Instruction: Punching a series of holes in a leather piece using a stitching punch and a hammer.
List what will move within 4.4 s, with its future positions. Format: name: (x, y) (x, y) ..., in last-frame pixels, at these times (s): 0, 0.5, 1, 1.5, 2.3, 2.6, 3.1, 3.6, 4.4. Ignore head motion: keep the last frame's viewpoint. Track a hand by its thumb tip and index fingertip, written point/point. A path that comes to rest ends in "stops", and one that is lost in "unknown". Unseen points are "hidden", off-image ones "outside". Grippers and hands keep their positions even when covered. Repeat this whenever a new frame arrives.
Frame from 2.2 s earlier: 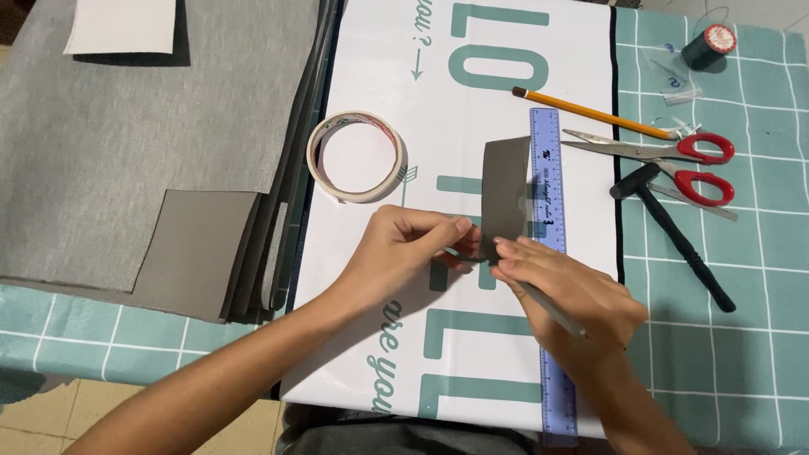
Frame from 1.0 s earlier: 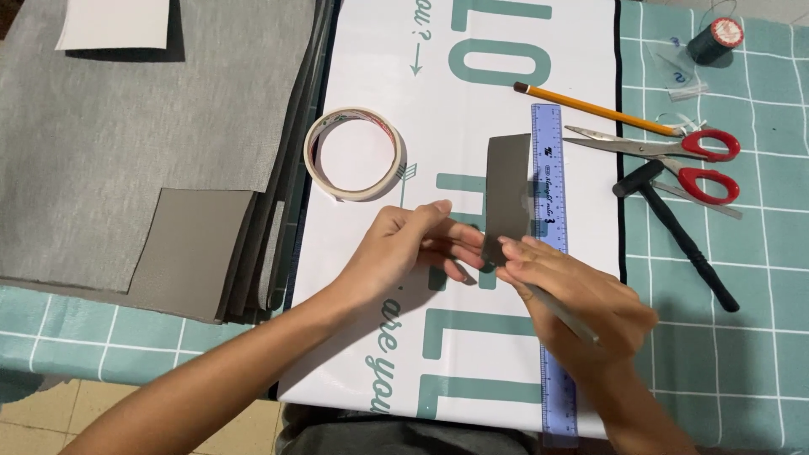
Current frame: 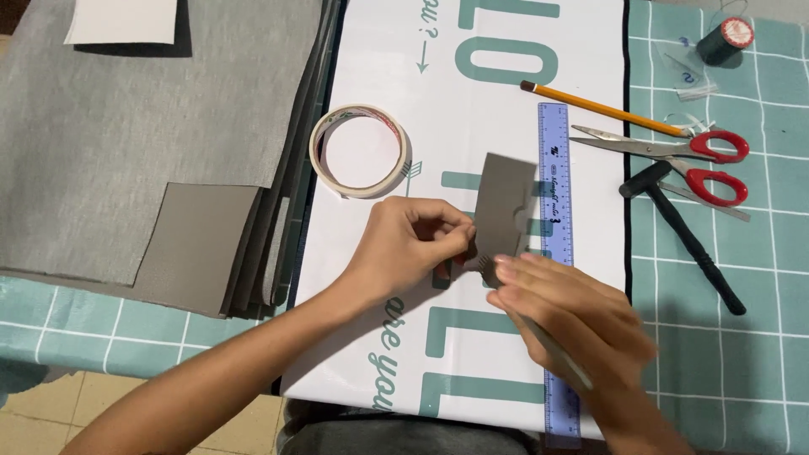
small gray leather piece: (504, 212) (525, 217) (511, 202) (504, 260) (510, 258) (507, 259) stops
metal pronged stitching punch: (541, 334) (642, 252) (606, 227) (557, 256) (548, 270) (544, 275) (541, 286) stops
left hand: (474, 230)/(475, 245) (483, 266)/(489, 252) (484, 239)/(497, 224) (454, 295)/(446, 275) (491, 358)/(501, 314) (486, 353)/(501, 318) (487, 354)/(504, 319) stops
right hand: (489, 297)/(499, 290) (586, 233)/(597, 225) (579, 235)/(578, 217) (508, 250)/(523, 235) (509, 260)/(523, 246) (508, 262)/(517, 253) (505, 271)/(510, 255) (505, 278)/(508, 261) (507, 281)/(507, 263)

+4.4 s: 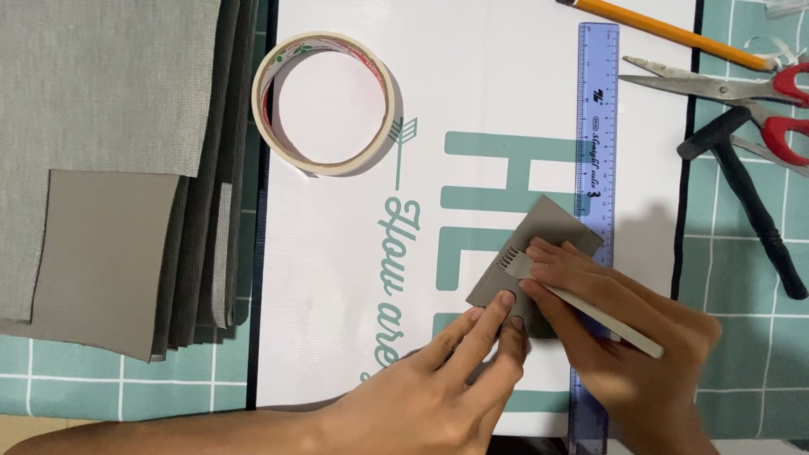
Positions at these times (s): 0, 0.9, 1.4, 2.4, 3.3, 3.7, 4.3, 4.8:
metal pronged stitching punch: (582, 305) (580, 302) (578, 304) (580, 302) (570, 277) (568, 285) (562, 304) (569, 279)
left hand: (504, 386)/(526, 340) (505, 386)/(520, 347) (502, 384)/(513, 348) (499, 383)/(514, 344) (499, 391)/(503, 358) stops
right hand: (532, 285)/(536, 265) (530, 282)/(536, 264) (531, 278)/(532, 260) (531, 276)/(534, 259) (524, 263)/(527, 253) (517, 258)/(521, 261) (511, 275)/(516, 267) (522, 257)/(522, 261)

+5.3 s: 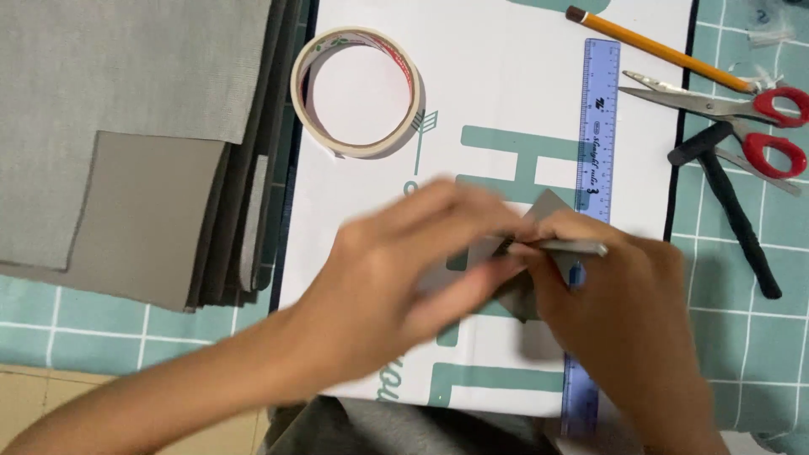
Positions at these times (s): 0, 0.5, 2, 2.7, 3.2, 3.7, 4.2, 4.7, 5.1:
small gray leather piece: (525, 272) (525, 272) (523, 260) (523, 258) (520, 257) (521, 262) (539, 286) (537, 240) (531, 234)
metal pronged stitching punch: (556, 245) (572, 234) (529, 226) (527, 244) (516, 249) (545, 251) (578, 262) (578, 236) (578, 246)
black hammer: (726, 200) (726, 200) (603, 219) (606, 220) (607, 219) (626, 222) (628, 247) stops
left hand: (517, 274)/(534, 232) (560, 256)/(574, 222) (531, 245)/(542, 227) (531, 264)/(546, 244) (536, 262)/(553, 244) (549, 262)/(565, 243) (556, 269)/(550, 254) (534, 376)/(513, 319) (491, 355)/(505, 270)
right hand: (541, 243)/(527, 246) (569, 255)/(591, 197) (558, 235)/(563, 220) (558, 236)/(564, 222) (558, 236)/(561, 221) (581, 242)/(584, 217) (546, 268)/(573, 237) (527, 245)/(525, 252) (527, 246)/(523, 245)

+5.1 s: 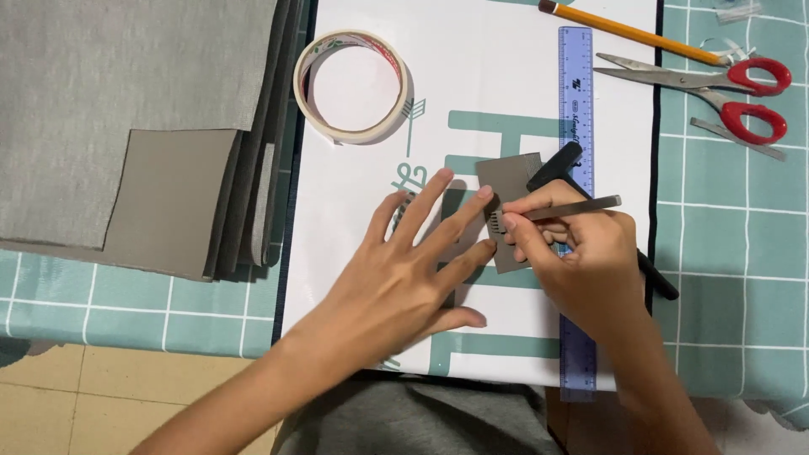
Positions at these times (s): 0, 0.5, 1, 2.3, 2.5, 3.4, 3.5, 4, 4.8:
small gray leather piece: (512, 205) (513, 202) (512, 203) (542, 230) stops
metal pronged stitching punch: (556, 212) (556, 217) (554, 228) (545, 196) (531, 211) (533, 204) stops
black hammer: (579, 190) (579, 190) (579, 190) (579, 190) (579, 190) (673, 240) (666, 235) (656, 210) outside
left hand: (484, 323)/(490, 238) (467, 328)/(505, 247) (467, 327)/(502, 249) (545, 211)/(555, 204) (530, 226)/(547, 197) (528, 224)/(532, 216) (526, 225)/(534, 216) (524, 225)/(523, 221) (520, 227)/(532, 211)
right hand: (509, 216)/(506, 216) (511, 217)/(508, 216) (514, 222)/(506, 219) (508, 225)/(530, 250) (535, 242)/(556, 174) (632, 227)/(621, 177) (636, 217)/(642, 215) (619, 187)/(653, 226) (708, 194)/(724, 206)

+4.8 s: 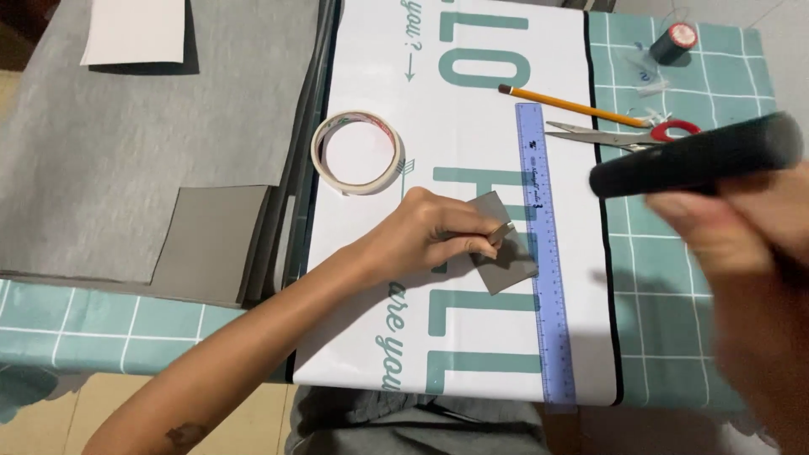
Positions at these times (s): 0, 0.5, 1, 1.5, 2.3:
black hammer: (708, 162) (572, 207) (539, 208) (686, 142) (576, 195)
right hand: (618, 216)/(629, 224) (587, 223)/(591, 231) (573, 223)/(578, 220) (633, 214)/(613, 215) (581, 212)/(618, 238)

